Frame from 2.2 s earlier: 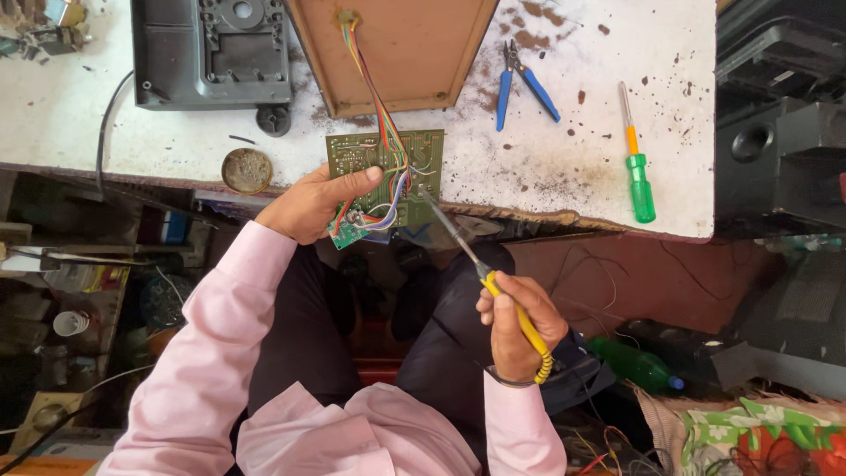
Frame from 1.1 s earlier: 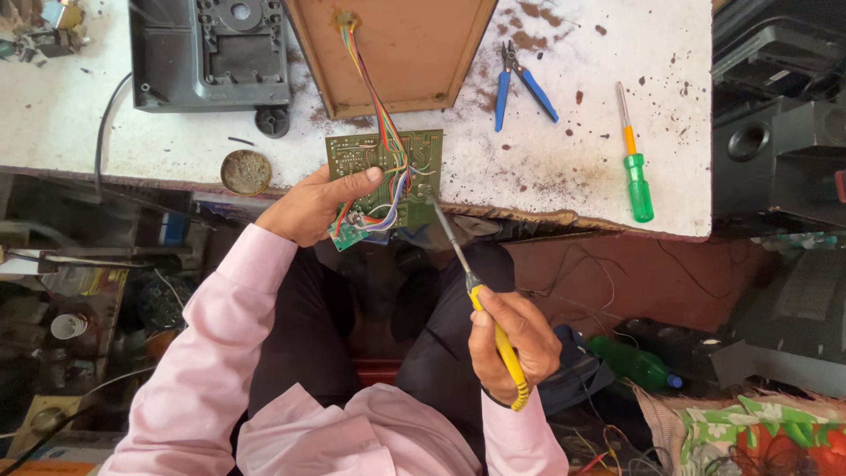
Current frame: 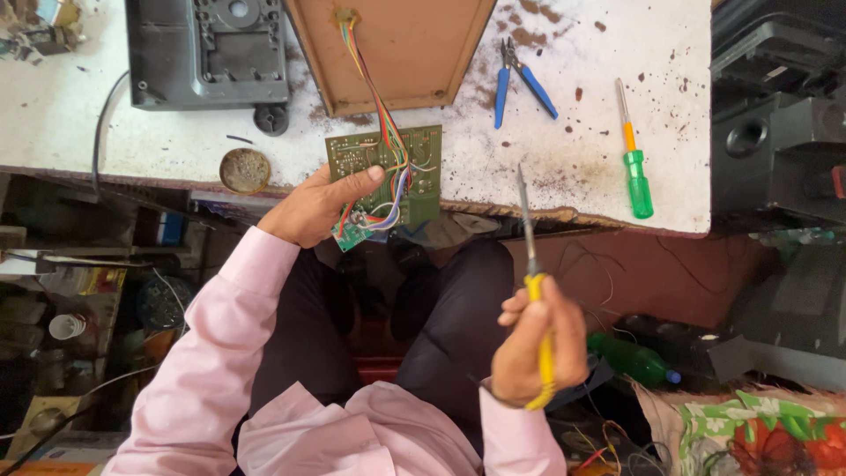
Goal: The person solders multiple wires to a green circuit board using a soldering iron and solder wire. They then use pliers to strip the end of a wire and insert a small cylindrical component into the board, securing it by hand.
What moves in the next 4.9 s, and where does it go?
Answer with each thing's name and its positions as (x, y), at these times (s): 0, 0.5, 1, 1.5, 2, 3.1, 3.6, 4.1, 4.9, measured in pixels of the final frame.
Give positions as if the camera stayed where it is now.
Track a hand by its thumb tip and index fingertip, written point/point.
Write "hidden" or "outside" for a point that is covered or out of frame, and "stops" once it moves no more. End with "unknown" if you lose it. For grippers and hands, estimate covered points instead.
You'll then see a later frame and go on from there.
yellow-handled soldering iron: (535, 280) (511, 281) (526, 286) (527, 295) (559, 270) (457, 278) (446, 282) (506, 276) (469, 279)
green circuit board with wires: (385, 177) (384, 188) (402, 191) (409, 197) (388, 189) (320, 189) (312, 190) (327, 196) (333, 190)
left hand: (375, 172)/(398, 163) (374, 179)/(398, 170) (389, 184)/(412, 175) (397, 189)/(420, 176) (377, 182)/(401, 170) (303, 180)/(336, 169) (295, 182)/(330, 170) (312, 188)/(344, 173) (316, 180)/(348, 170)
right hand: (536, 305)/(542, 281) (535, 300)/(528, 278) (548, 304)/(540, 281) (547, 314)/(540, 291) (582, 288)/(573, 267) (475, 292)/(468, 271) (462, 298)/(458, 277) (529, 292)/(518, 273) (488, 292)/(478, 273)

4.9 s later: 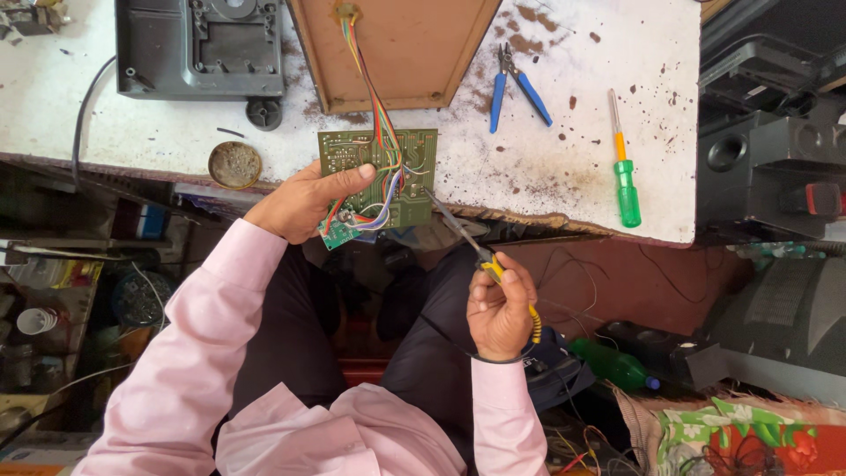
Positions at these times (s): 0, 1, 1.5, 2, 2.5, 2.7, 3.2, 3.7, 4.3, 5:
yellow-handled soldering iron: (493, 264) (520, 277) (508, 273) (509, 284) (538, 273) (510, 285) (479, 288) (500, 295) (517, 277) (515, 281)
green circuit board with wires: (378, 177) (390, 187) (393, 186) (397, 187) (402, 187) (405, 182) (406, 182) (409, 187) stops
left hand: (367, 168)/(390, 160) (380, 181)/(401, 170) (384, 179)/(405, 168) (389, 180)/(408, 165) (393, 181)/(413, 168) (399, 177)/(416, 165) (401, 181)/(418, 169) stops
right hand: (511, 276)/(502, 259) (542, 289)/(533, 271) (526, 282)/(517, 265) (524, 300)/(525, 285) (558, 287)/(550, 268) (521, 302)/(522, 287) (477, 305)/(488, 286) (508, 312)/(515, 295) (535, 291)/(527, 275) (526, 295)/(525, 281)

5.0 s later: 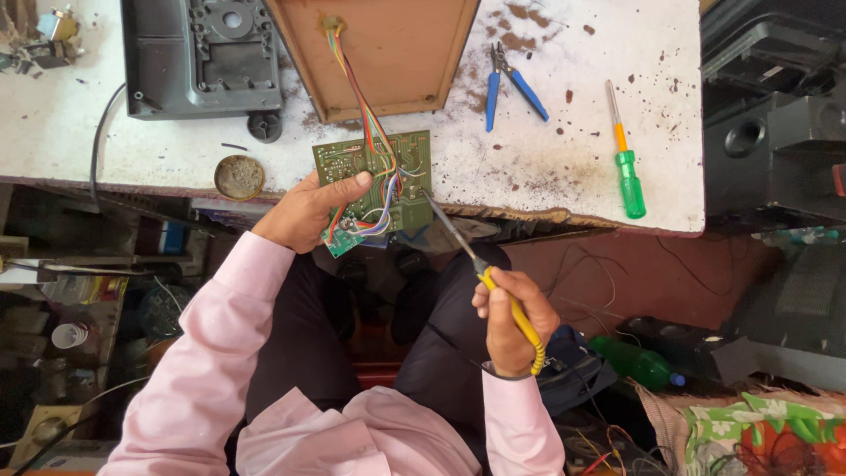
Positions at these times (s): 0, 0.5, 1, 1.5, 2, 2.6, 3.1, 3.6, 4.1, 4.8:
yellow-handled soldering iron: (486, 275) (528, 262) (200, 262) (153, 227) (501, 271) (509, 252) (501, 254) (546, 263) (483, 278) (444, 283)
green circuit board with wires: (374, 182) (370, 191) (332, 189) (305, 177) (354, 176) (379, 170) (375, 169) (374, 174) stops
left hand: (363, 176)/(386, 164) (358, 186)/(380, 169) (324, 193)/(345, 199) (294, 192)/(317, 181) (339, 170)/(369, 155) (366, 161)/(390, 149) (362, 160)/(388, 146) (363, 166)/(386, 152) stops
right hand: (498, 289)/(497, 274) (555, 274)/(542, 256) (216, 273)/(206, 253) (170, 240)/(165, 220) (524, 284)/(516, 268) (534, 260)/(521, 247) (522, 261)/(512, 249) (575, 268)/(556, 255) (492, 294)/(492, 278) (449, 299)/(454, 282)

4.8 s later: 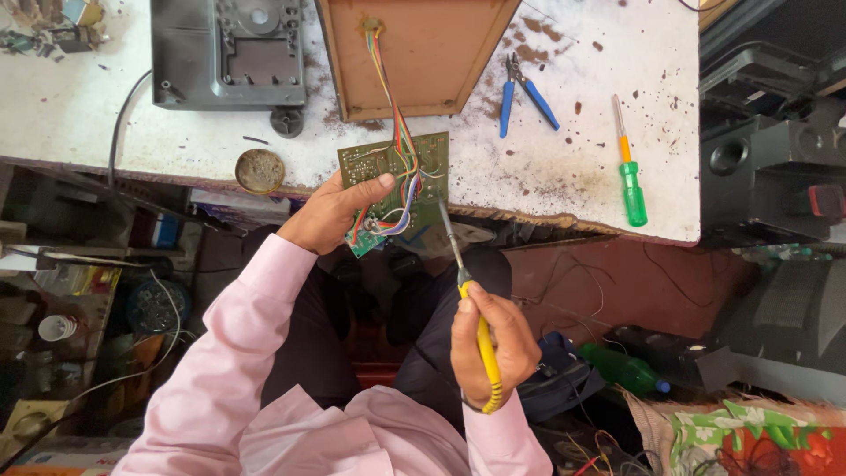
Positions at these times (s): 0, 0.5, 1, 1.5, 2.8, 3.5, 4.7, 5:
yellow-handled soldering iron: (467, 287) (476, 289) (465, 288) (471, 287) (483, 287) (478, 288) (546, 278) (504, 289)
right hand: (471, 301)/(477, 286) (481, 304)/(486, 289) (466, 301)/(473, 285) (476, 300)/(482, 284) (496, 300)/(495, 285) (491, 303)/(490, 287) (571, 289)/(558, 275) (510, 307)/(512, 293)

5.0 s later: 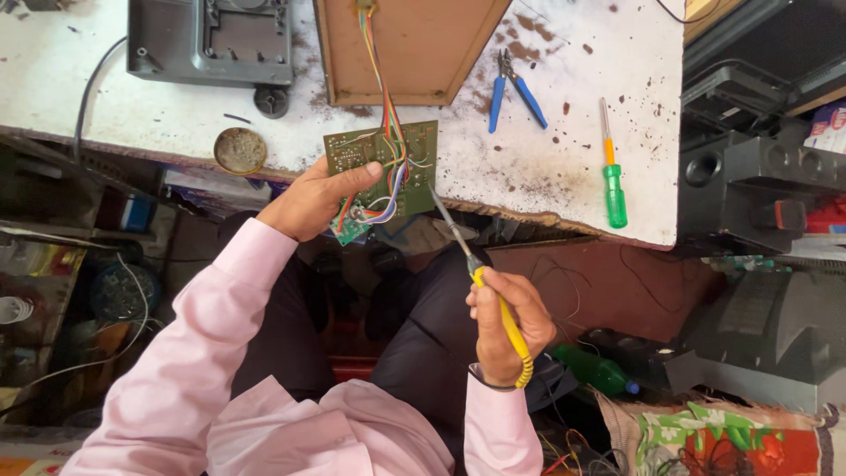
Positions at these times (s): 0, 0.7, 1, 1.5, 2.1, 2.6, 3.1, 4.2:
yellow-handled soldering iron: (480, 274) (456, 272) (454, 272) (457, 271) (488, 275) (534, 262) (470, 269) (461, 270)
right hand: (485, 292)/(487, 277) (459, 285)/(466, 269) (458, 284)/(464, 268) (463, 287)/(467, 271) (507, 285)/(503, 273) (558, 275)/(543, 258) (477, 286)/(480, 268) (467, 286)/(469, 268)

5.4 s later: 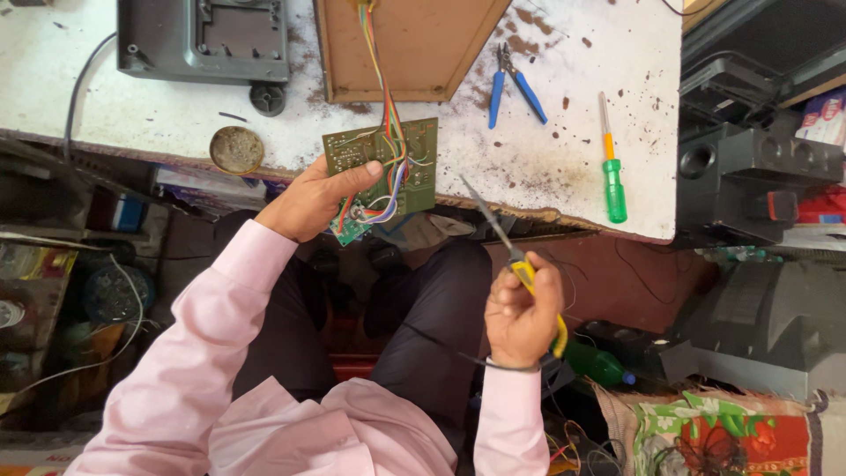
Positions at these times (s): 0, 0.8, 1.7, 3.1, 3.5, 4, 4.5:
yellow-handled soldering iron: (522, 266) (487, 272) (458, 282) stops
right hand: (547, 275)/(531, 260) (496, 287)/(498, 271) (461, 296)/(467, 281) (471, 299)/(473, 285) stops

